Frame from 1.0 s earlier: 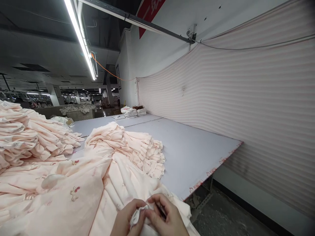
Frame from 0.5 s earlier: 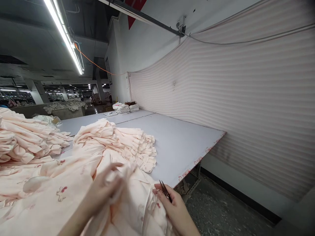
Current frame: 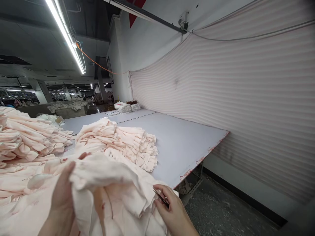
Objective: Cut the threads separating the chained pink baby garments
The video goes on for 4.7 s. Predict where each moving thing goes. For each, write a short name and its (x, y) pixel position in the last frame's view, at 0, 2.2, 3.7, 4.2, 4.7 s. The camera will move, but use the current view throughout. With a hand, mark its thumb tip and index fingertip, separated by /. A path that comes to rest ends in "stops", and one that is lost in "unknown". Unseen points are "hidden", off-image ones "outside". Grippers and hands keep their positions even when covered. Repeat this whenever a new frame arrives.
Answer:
black thread snips: (161, 198) (157, 216) (151, 207) (150, 202) (191, 213)
chained pink baby garments: (118, 193) (132, 199) (128, 196) (132, 198) (127, 205)
right hand: (158, 199)/(153, 189) (148, 215)/(146, 216) (141, 203)/(140, 200) (139, 201)/(137, 200) (181, 204)/(177, 205)

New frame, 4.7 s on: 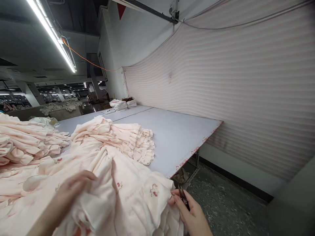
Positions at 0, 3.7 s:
chained pink baby garments: (123, 197) (117, 206)

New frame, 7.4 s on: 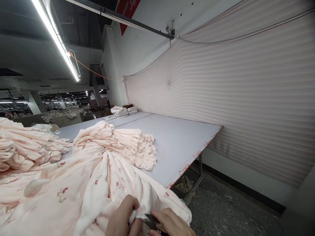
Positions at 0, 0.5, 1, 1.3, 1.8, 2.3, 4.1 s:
black thread snips: hidden hidden (156, 205) (150, 214) (153, 204) (152, 214) outside
chained pink baby garments: hidden hidden (132, 195) (132, 194) (132, 195) (130, 197) (133, 221)

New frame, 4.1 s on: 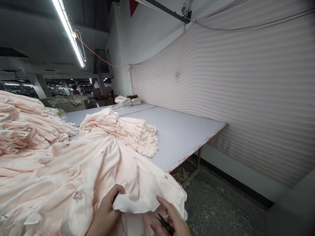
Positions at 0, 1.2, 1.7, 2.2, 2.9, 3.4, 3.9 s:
black thread snips: (166, 225) hidden hidden (149, 205) (175, 196) (172, 216) (148, 229)
chained pink baby garments: (135, 193) (135, 189) (134, 188) (134, 188) (128, 193) (133, 206) (116, 200)
left hand: (120, 204)/(121, 200) (138, 206)/(140, 204) unknown

